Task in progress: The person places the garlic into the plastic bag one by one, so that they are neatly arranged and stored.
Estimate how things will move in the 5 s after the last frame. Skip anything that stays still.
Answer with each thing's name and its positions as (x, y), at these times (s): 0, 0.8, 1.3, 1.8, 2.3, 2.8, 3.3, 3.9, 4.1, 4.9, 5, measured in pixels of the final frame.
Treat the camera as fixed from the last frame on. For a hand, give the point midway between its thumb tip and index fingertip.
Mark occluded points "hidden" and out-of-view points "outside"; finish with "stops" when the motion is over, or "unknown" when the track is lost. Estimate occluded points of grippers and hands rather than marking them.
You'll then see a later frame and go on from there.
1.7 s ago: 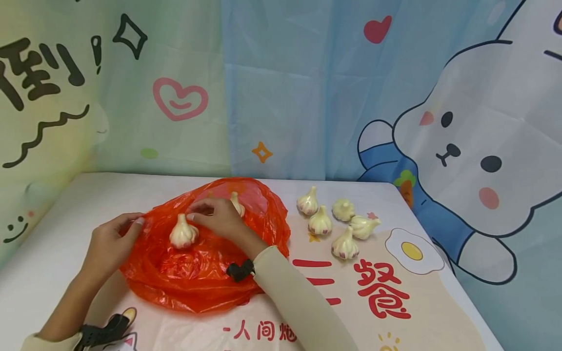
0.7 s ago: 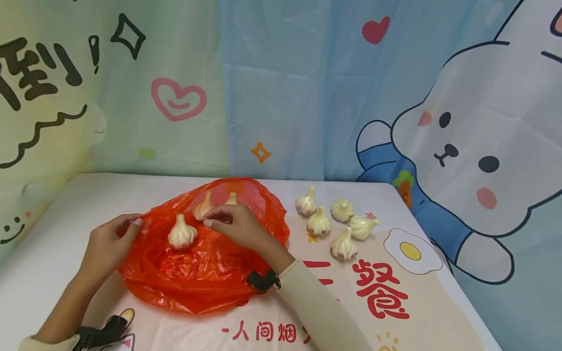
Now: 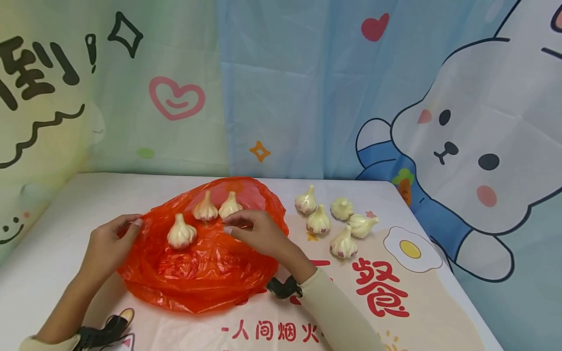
white garlic bulb: (343, 246) (343, 246) (343, 246) (343, 246) (343, 246) (343, 246) (344, 248) (341, 243) (338, 240) (325, 235) (322, 234)
right hand: (232, 225) (266, 223) (295, 224) (317, 224) (347, 214) (353, 216) (347, 226) (345, 222) (343, 219) (330, 213) (329, 212)

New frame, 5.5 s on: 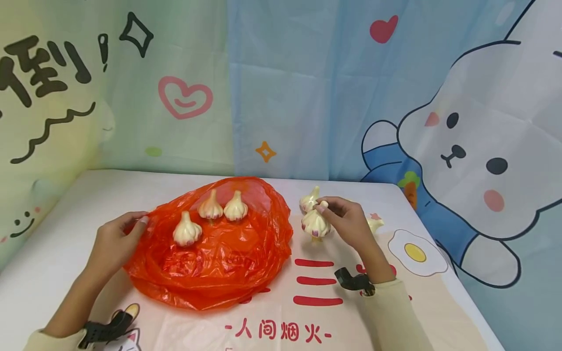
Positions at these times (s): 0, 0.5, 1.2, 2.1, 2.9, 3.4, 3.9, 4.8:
white garlic bulb: (316, 222) (304, 220) (275, 211) (238, 211) (219, 222) (217, 227) (215, 230) (220, 228)
right hand: (323, 204) (310, 201) (283, 194) (248, 196) (227, 206) (224, 212) (222, 214) (232, 207)

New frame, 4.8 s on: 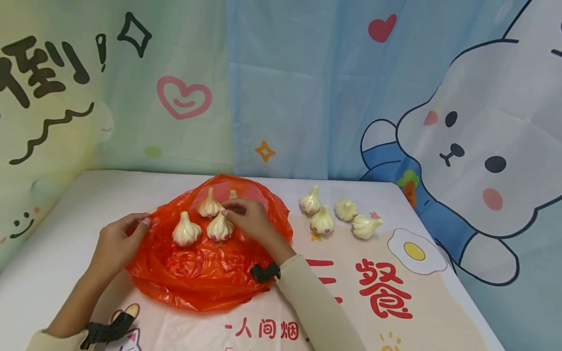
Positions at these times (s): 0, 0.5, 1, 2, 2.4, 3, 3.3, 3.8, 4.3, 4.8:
white garlic bulb: (321, 221) (321, 221) (321, 221) (321, 221) (321, 222) (320, 222) (319, 220) (315, 218) (309, 213) (304, 207)
right hand: (232, 207) (251, 202) (284, 196) (336, 197) (330, 205) (330, 207) (330, 204) (327, 202) (320, 198) (315, 192)

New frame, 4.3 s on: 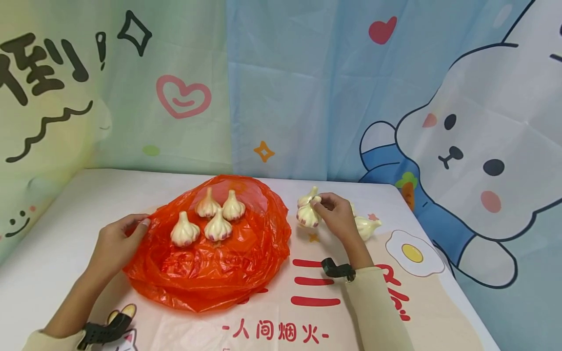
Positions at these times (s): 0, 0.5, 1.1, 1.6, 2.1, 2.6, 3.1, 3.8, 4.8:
white garlic bulb: (308, 214) (303, 208) (286, 202) (272, 205) (251, 209) (241, 216) (244, 225) (243, 229) (243, 230)
right hand: (319, 199) (314, 193) (300, 186) (285, 189) (263, 193) (252, 200) (253, 209) stops

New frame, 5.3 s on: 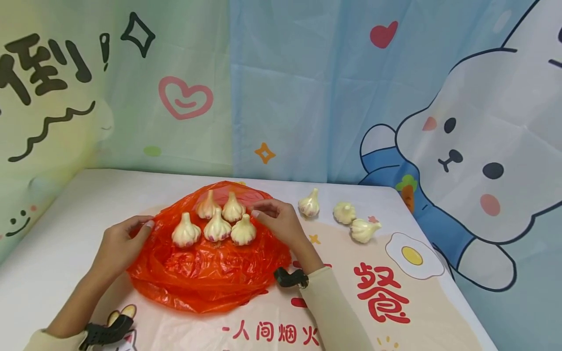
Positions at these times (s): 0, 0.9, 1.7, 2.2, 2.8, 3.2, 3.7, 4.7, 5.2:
white garlic bulb: (309, 205) (309, 205) (309, 205) (308, 204) (307, 204) (308, 204) (306, 201) (296, 183) (278, 186)
right hand: (261, 209) (297, 198) (326, 193) (322, 193) (317, 195) (317, 196) (317, 192) (307, 175) (289, 177)

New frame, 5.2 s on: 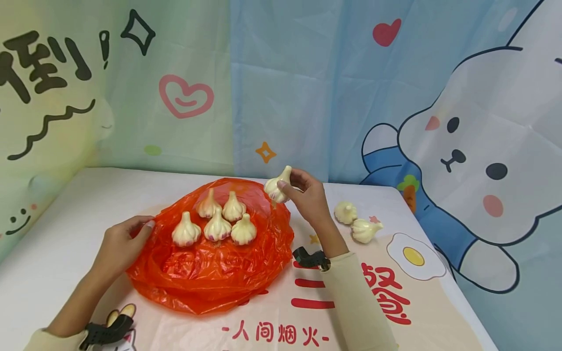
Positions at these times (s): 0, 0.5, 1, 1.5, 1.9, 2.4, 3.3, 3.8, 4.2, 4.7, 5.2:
white garlic bulb: (278, 188) (256, 195) (231, 208) (210, 223) (196, 235) (185, 252) (182, 263) stops
right hand: (290, 177) (268, 183) (240, 196) (220, 210) (205, 223) (196, 239) (191, 253) (191, 246) (195, 241) (202, 233) (206, 233)

